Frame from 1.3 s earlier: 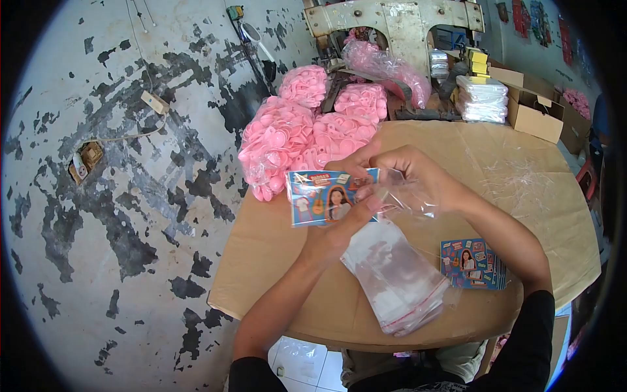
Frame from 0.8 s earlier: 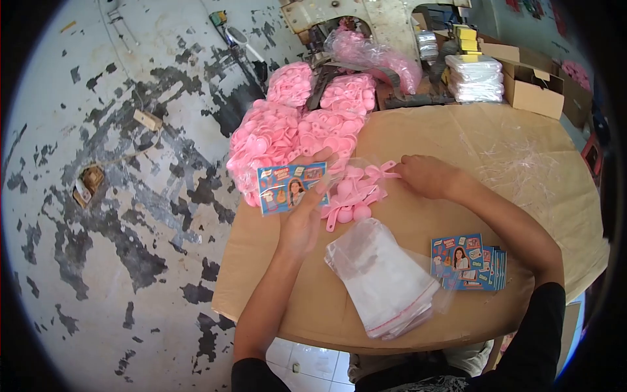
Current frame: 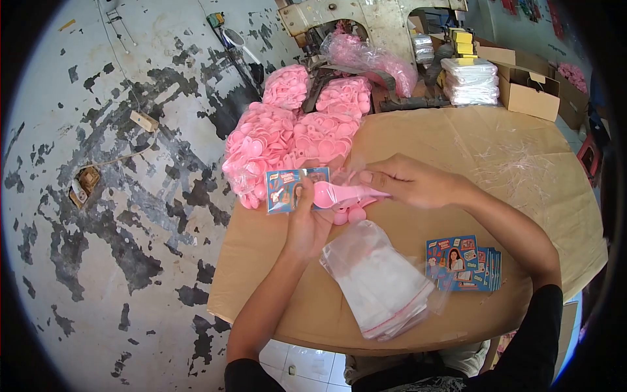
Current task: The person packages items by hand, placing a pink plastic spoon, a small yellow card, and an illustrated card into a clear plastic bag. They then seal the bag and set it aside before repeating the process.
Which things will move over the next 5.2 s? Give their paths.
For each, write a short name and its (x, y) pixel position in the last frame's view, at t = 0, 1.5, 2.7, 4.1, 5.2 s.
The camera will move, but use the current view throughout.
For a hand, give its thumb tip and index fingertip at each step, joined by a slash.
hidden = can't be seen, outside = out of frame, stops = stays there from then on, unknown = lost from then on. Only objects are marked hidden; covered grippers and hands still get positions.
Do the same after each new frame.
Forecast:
clear plastic bag: (318, 188) (380, 216) (370, 239) (364, 245) (364, 248)
blue illustrated card with yellow back: (298, 190) (383, 243) (364, 260) (358, 264) (359, 265)
pink plastic spoon: (345, 194) (384, 211) (370, 226) (369, 230) (375, 233)
left hand: (301, 176)/(320, 158) (382, 220)/(392, 205) (356, 203)/(370, 194) (358, 208)/(363, 186) (360, 211)/(367, 186)
right hand: (367, 189)/(361, 192) (381, 170)/(372, 156) (381, 193)/(376, 184) (371, 186)/(376, 177) (376, 194)/(381, 178)

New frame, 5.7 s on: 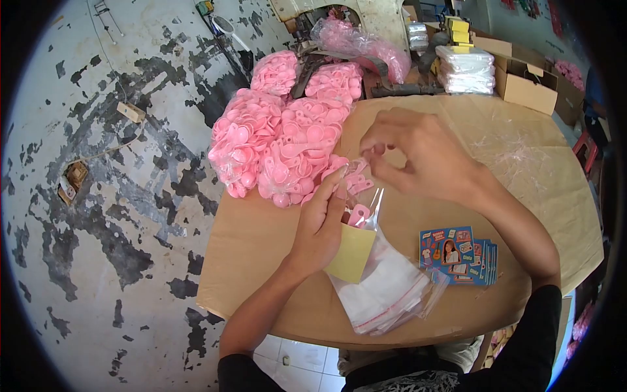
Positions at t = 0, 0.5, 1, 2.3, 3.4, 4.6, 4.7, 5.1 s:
clear plastic bag: (357, 230) (356, 233) (362, 232) (364, 224) (348, 210) (357, 197) (358, 203) (366, 214)
blue illustrated card with yellow back: (351, 254) (352, 256) (359, 258) (362, 243) (347, 228) (361, 215) (362, 216) (368, 221)
pink plastic spoon: (359, 218) (365, 221) (362, 219) (369, 207) (351, 192) (355, 178) (353, 178) (360, 184)
left hand: (342, 192)/(352, 170) (346, 197)/(350, 168) (344, 196)/(350, 162) (347, 188)/(362, 179) (329, 173)/(348, 159) (331, 181)/(342, 158) (329, 185)/(338, 162) (329, 192)/(343, 176)
right hand: (379, 157)/(376, 149) (371, 176)/(371, 161) (397, 121)/(401, 119) (439, 121)/(434, 118) (361, 178)/(358, 172) (363, 171)/(350, 165) (368, 169)/(350, 164) (386, 169)/(363, 175)

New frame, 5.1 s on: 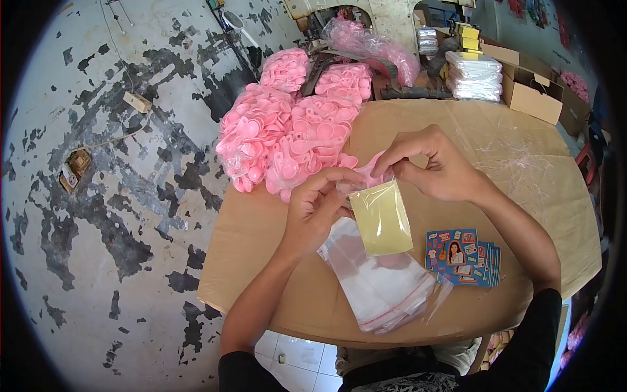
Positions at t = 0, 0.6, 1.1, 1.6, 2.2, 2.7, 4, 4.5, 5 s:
clear plastic bag: (378, 212) (382, 232) (393, 224) (384, 227) (387, 230) (385, 209) (376, 200) (385, 211) (380, 218)
blue illustrated card with yellow back: (380, 219) (383, 236) (397, 227) (385, 234) (388, 237) (389, 221) (380, 212) (387, 221) (383, 228)
left hand: (342, 188)/(357, 173) (341, 194)/(361, 197) (355, 192)/(358, 200) (362, 195)/(356, 201) (367, 202)/(359, 200) (363, 206)/(364, 168) (350, 182)/(350, 157) (346, 189)/(359, 168) (338, 193)/(357, 189)
right hand: (400, 168)/(378, 173) (395, 185)/(379, 191) (395, 180)/(383, 188) (394, 193)/(380, 196) (405, 199)/(393, 203) (390, 167)/(382, 160) (377, 168)/(369, 167) (393, 170)/(372, 168) (397, 172)/(385, 180)

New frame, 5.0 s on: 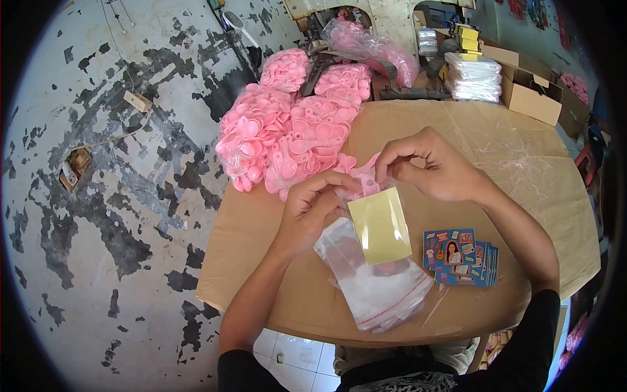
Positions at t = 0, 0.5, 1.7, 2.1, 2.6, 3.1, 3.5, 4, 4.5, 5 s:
clear plastic bag: (377, 217) (378, 214) (510, 350) hidden hidden hidden hidden hidden hidden hidden
blue illustrated card with yellow back: (380, 226) (381, 222) (510, 349) hidden hidden hidden hidden hidden hidden hidden
clear plastic bag: hidden hidden (371, 270) (371, 270) (371, 270) (371, 270) (373, 262) (417, 199) (370, 175) (340, 169)
blue illustrated card with yellow back: (450, 251) (450, 251) (450, 251) (450, 251) (450, 251) (450, 251) (450, 251) (450, 251) (452, 239) (405, 186)
left hand: (336, 192)/(355, 188) (361, 205)/(348, 195) (437, 357)/(442, 352) (425, 349)/(427, 336) (426, 340)/(427, 328) outside (367, 313)/(375, 279) (375, 309)/(382, 272) (369, 148)/(372, 134) (345, 161)/(348, 149)
right hand: (395, 171)/(383, 179) (397, 169)/(381, 162) (516, 354)/(517, 351) (495, 368)/(493, 363) (496, 322)/(508, 289) (474, 244)/(475, 227) (399, 255)/(416, 253) (441, 188)/(434, 193) (459, 237)/(464, 225) (414, 194)/(404, 190)

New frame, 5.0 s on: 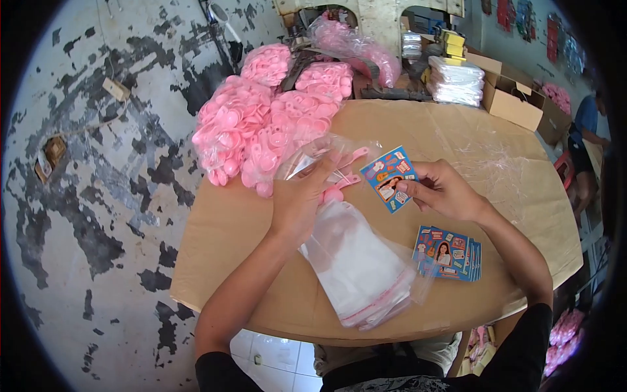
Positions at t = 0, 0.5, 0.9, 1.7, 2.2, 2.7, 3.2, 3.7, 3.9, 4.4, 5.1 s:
clear plastic bag: (323, 162) (323, 162) (323, 154) (309, 154) (284, 146) (353, 148) (374, 202) (378, 225) (374, 223) (375, 237) (347, 199)
blue illustrated card with yellow back: (391, 179) (341, 160) (323, 154) (287, 153) (274, 148) (343, 149) (376, 217) (385, 244) (378, 241) (378, 252) (354, 221)
pink plastic spoon: hidden hidden hidden (347, 162) (370, 133) (365, 144) (374, 210) (380, 214) (375, 211) (378, 219) (349, 185)
left hand: (332, 151)/(333, 140) (326, 146)/(331, 143) (330, 149)/(338, 146) (308, 149)/(304, 128) (289, 137)/(281, 122) (320, 156)/(331, 145) (392, 230)/(383, 180) (373, 190)/(381, 183) (356, 178)/(361, 158) (361, 186)/(364, 163) (330, 154)/(339, 145)
right hand: (400, 187)/(389, 184) (358, 168)/(355, 171) (347, 169)/(344, 171) (366, 162)/(358, 154) (396, 129)/(387, 131) (394, 129)/(386, 121) (389, 163)/(389, 159) (388, 170)/(378, 146) (381, 164)/(376, 141) (379, 173)/(375, 157) (440, 99)/(434, 97)

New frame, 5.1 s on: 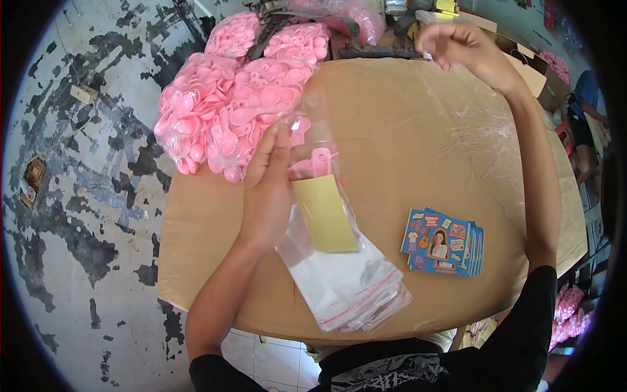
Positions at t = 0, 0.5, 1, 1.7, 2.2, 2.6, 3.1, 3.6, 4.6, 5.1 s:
clear plastic bag: (319, 181) (329, 168) (326, 174) (342, 190) (343, 193) (341, 182) hidden hidden hidden hidden
blue illustrated card with yellow back: (324, 214) (331, 200) (327, 202) (340, 199) (341, 204) (341, 193) hidden hidden hidden hidden
pink plastic spoon: (321, 165) (334, 152) (329, 156) (347, 155) (346, 156) (344, 140) hidden hidden hidden hidden
clear plastic bag: hidden hidden (334, 272) (334, 272) (334, 272) (334, 272) (334, 272) (341, 269) (342, 207) (307, 165)
blue illustrated card with yellow back: (435, 241) (435, 241) (435, 241) (435, 241) (435, 241) (435, 241) (435, 241) (435, 241) (435, 241) (425, 221)
left hand: (284, 134)/(301, 118) (302, 145)/(320, 128) (294, 136)/(326, 131) (307, 156)/(327, 145) (319, 166)/(320, 163) (312, 157)/(303, 134) (334, 195)/(337, 179) (316, 269)/(321, 252) (352, 189)/(367, 179) (289, 142)/(317, 132)
right hand: (432, 53)/(423, 50) (396, 104)/(382, 96) (336, 154)/(325, 151) (368, 151)/(346, 147) (381, 156)/(361, 166) (364, 168)/(347, 137) (545, 273)/(546, 245) (361, 260)/(380, 247) (391, 216)/(388, 195) (432, 228)/(439, 209)

